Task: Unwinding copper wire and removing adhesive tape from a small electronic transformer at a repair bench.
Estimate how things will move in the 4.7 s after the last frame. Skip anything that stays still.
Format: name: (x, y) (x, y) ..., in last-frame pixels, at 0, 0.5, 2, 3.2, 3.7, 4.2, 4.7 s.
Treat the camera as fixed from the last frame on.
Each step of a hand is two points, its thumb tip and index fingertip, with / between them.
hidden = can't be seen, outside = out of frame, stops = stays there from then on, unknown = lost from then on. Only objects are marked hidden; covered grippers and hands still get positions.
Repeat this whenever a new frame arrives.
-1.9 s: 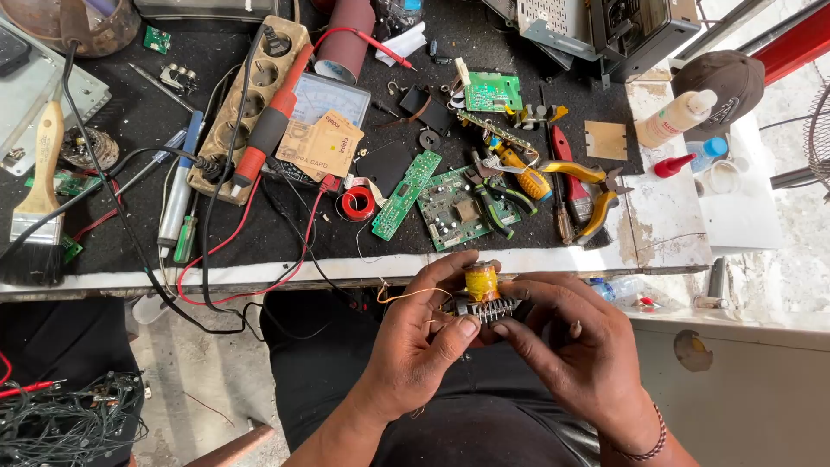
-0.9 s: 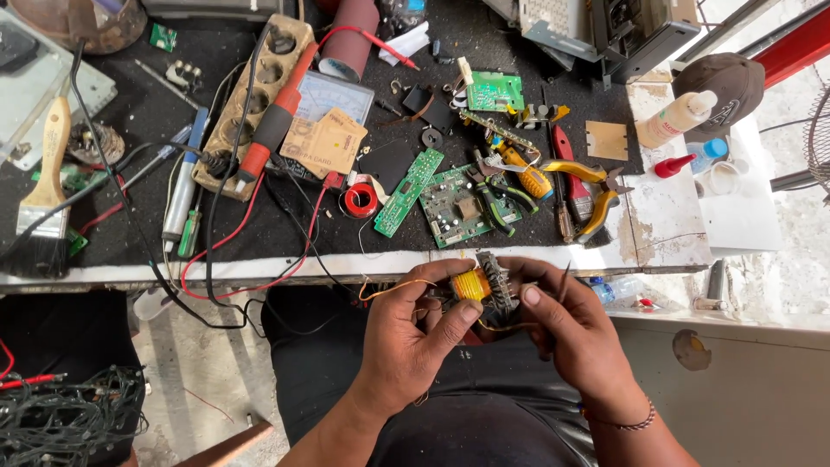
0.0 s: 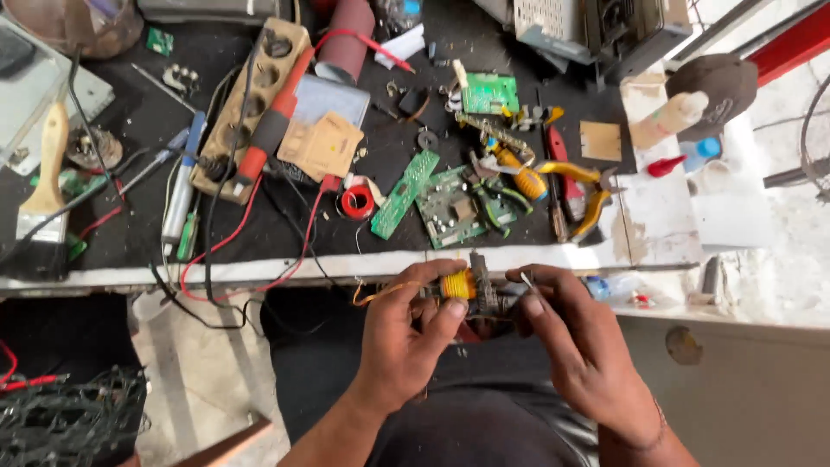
small transformer with yellow tape: (467, 285) (468, 288) (478, 276) (485, 268) (505, 262) (500, 263) (495, 264)
small screwdriver with dark blue handle: (534, 291) (508, 295) (516, 293) (577, 289) (586, 287) (576, 277) (568, 292)
thin copper wire: (386, 291) (391, 287) (403, 284) (414, 269) (414, 261) (431, 272) (427, 263)
left hand: (458, 301)/(463, 266) (459, 299)/(470, 270) (505, 301)/(481, 257) (488, 289)/(476, 266) (475, 278)/(475, 262) (481, 284)/(490, 277) (467, 274)/(480, 267)
right hand: (535, 300)/(514, 281) (515, 313)/(500, 279) (510, 306)/(506, 276) (506, 293)/(508, 252) (515, 288)/(526, 250) (510, 282)/(510, 255) (495, 283)/(517, 259)

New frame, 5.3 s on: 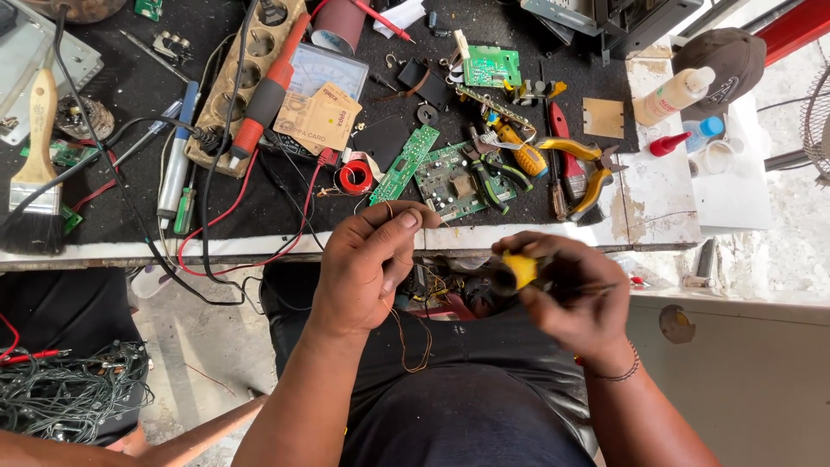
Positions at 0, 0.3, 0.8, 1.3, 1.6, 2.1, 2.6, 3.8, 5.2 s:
small transformer with yellow tape: (519, 272) (579, 211) (501, 241) (523, 285) (597, 197) (570, 254) (558, 235) (542, 274) (665, 305)
small screwdriver with dark blue handle: (619, 256) (648, 247) (629, 268) (609, 289) (666, 235) (643, 249) (629, 253) (616, 266) (696, 281)
thin copper wire: (399, 285) (427, 278) (397, 262) (360, 277) (380, 298) (326, 277) (322, 217) (377, 240) (428, 309)
left hand: (415, 217)/(432, 206) (454, 275)/(474, 280) (432, 274)/(456, 269) (349, 184)/(367, 172) (392, 271)/(418, 280) (292, 174)/(309, 160) (374, 245)/(353, 191) (428, 229)/(437, 222) (439, 240)/(454, 233)
right hand: (508, 289)/(519, 252) (579, 227)/(604, 206) (512, 258)/(517, 227) (529, 310)/(530, 270) (592, 214)/(615, 194) (575, 275)/(568, 235) (575, 255)/(559, 213) (555, 290)/(542, 250) (707, 305)/(639, 285)

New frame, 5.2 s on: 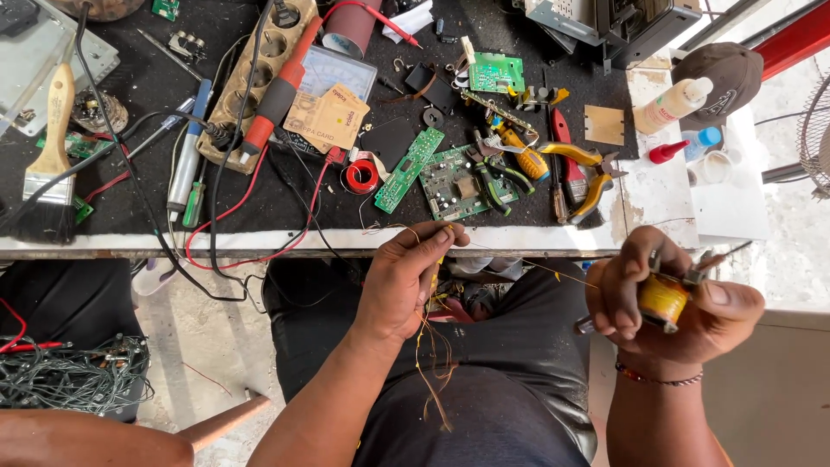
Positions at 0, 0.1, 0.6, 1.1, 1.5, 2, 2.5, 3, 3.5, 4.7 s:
small transformer with yellow tape: (664, 298) (679, 307) (718, 368) (766, 335) (569, 284) (529, 299) (530, 314) (503, 295) (540, 300) (532, 240)
small screwdriver with dark blue handle: (694, 275) (707, 281) (742, 329) (764, 313) (619, 263) (601, 275) (599, 288) (598, 301) (626, 290) (625, 257)
thin copper wire: (431, 305) (438, 311) (428, 306) (417, 236) (455, 257) (419, 269) (405, 301) (392, 266) (382, 250) (457, 249)
left hand: (443, 237)/(458, 230) (445, 236)/(458, 230) (434, 220)/(450, 219) (452, 249)/(454, 257) (517, 291)/(529, 249) (494, 276)/(499, 260) (492, 282)/(494, 272) (481, 266)/(484, 263) (458, 247)/(461, 243) (504, 271)/(511, 247)
right hand: (704, 297)/(638, 279) (722, 306)/(653, 286) (772, 381)/(683, 355) (809, 334)/(727, 303) (599, 276)/(541, 253) (546, 310)/(505, 265) (546, 339)/(534, 290) (527, 333)/(522, 304) (544, 320)/(568, 277) (528, 283)/(574, 229)

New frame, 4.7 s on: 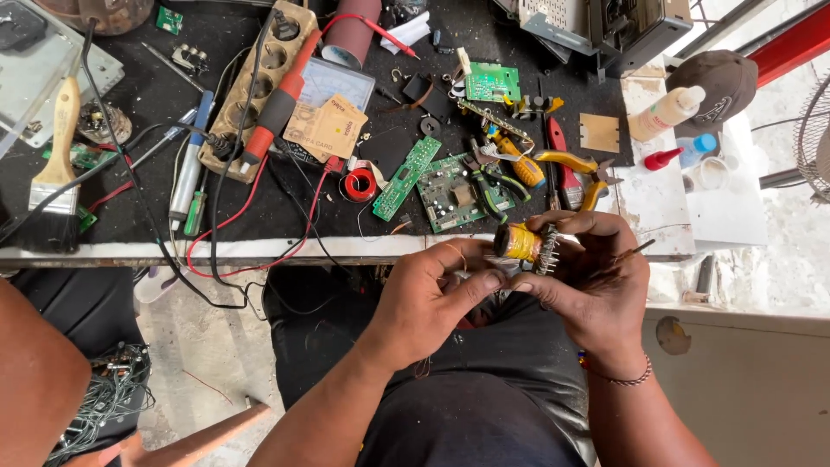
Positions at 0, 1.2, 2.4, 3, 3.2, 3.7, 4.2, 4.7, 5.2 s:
small transformer with yellow tape: (525, 245) (539, 246) (551, 221) (532, 297) (520, 287) (508, 266) (505, 263) (502, 281) (514, 264)
small screwdriver with dark blue handle: (616, 262) (633, 249) (632, 251) (610, 269) (598, 266) (589, 266) (587, 267) (585, 251) (595, 259)
thin copper wire: (451, 254) (378, 235) (423, 321) (369, 239) (398, 250) (452, 269) (433, 267) (420, 269) (426, 266)
left hand: (498, 276)/(504, 252) (421, 238)/(436, 214) (468, 321)/(477, 320) (411, 245)/(416, 241) (458, 269)/(441, 201) (489, 289)/(481, 292) (477, 284)/(480, 282) (475, 273)/(475, 266) (478, 294)/(475, 270)
right hand: (522, 287)/(566, 234) (541, 286)/(574, 229) (540, 264)/(591, 219) (540, 331)/(546, 275) (524, 326)/(531, 268) (508, 306)/(530, 247) (497, 299)/(525, 248) (508, 310)/(515, 260) (529, 286)/(525, 233)

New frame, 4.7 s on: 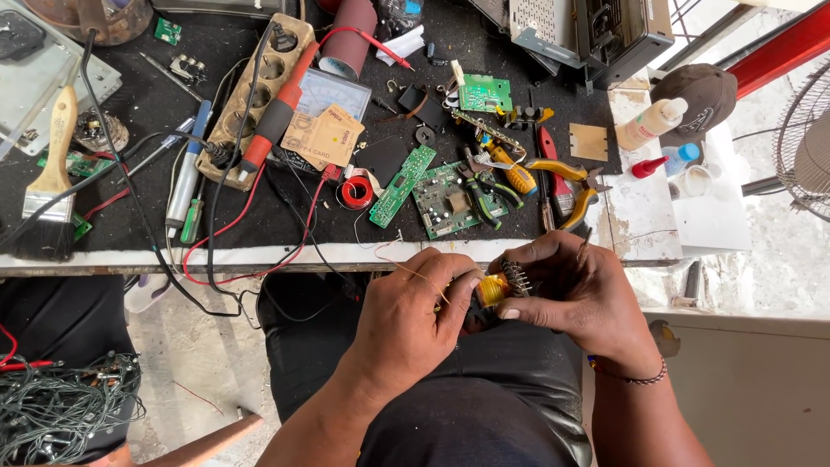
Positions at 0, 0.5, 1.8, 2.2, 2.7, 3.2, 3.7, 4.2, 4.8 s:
small transformer with yellow tape: (499, 287) (510, 270) (476, 252) (472, 253) (474, 250) (472, 257) (457, 247) (464, 239) (452, 247)
small screwdriver with dark blue handle: (580, 257) (589, 264) (512, 278) (505, 272) (503, 270) (499, 272) (490, 274) (492, 264) (484, 273)
thin copper wire: (420, 275) (426, 272) (453, 348) (451, 345) (453, 344) (456, 348) (455, 351) (454, 349) (456, 342)
left hand: (474, 278)/(474, 272) (477, 299)/(473, 276) (471, 270)/(482, 219) (468, 267)/(478, 218) (470, 269)/(481, 216) (477, 276)/(476, 222) (465, 267)/(470, 245) (465, 257)/(474, 235) (461, 260)/(468, 223)
right hand: (506, 315)/(512, 266) (526, 291)/(521, 240) (518, 281)/(499, 264) (513, 280)/(496, 263) (512, 276)/(496, 259) (503, 278)/(490, 260) (504, 289)/(482, 255) (497, 280)/(495, 243) (490, 289)/(482, 253)

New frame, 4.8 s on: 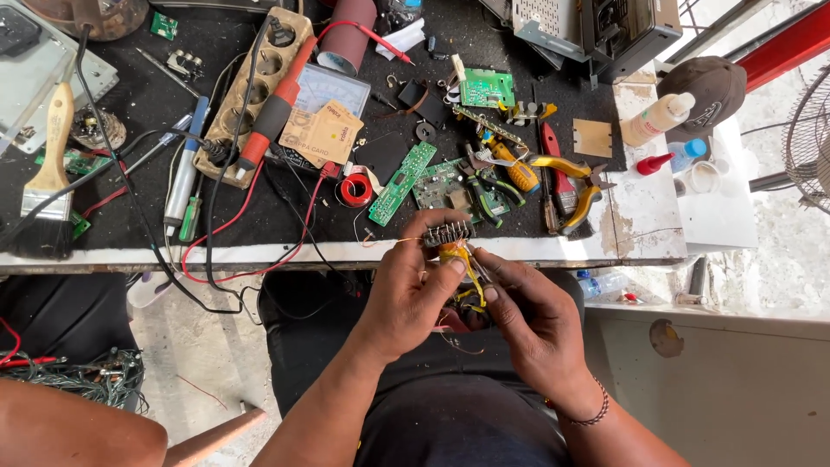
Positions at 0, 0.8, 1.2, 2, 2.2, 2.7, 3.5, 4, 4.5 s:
small transformer with yellow tape: (451, 248) (452, 259) (455, 253) (460, 260) (468, 266) (481, 267) (475, 284) (456, 259) (461, 251)
small screwdriver with dark blue handle: (484, 274) (500, 281) (491, 275) (546, 253) (558, 248) (548, 249) (551, 231) (549, 248) (590, 227)
thin copper wire: (454, 344) (436, 368) (460, 349) (483, 344) (469, 352) (471, 359) (448, 365) (439, 352) (457, 344)
left hand: (460, 261)/(467, 223) (454, 277)/(470, 245) (464, 270)/(474, 232) (467, 280)/(484, 238) (474, 287)/(476, 228) (486, 289)/(450, 202) (457, 291)/(486, 239) (467, 259)/(465, 220) (429, 247)/(463, 223)
right hand: (490, 290)/(482, 253) (511, 296)/(487, 263) (497, 293)/(482, 253) (513, 275)/(502, 239) (508, 270)/(512, 247) (507, 264)/(514, 272) (511, 252)/(507, 248) (498, 261)/(498, 260) (546, 239)/(548, 240)

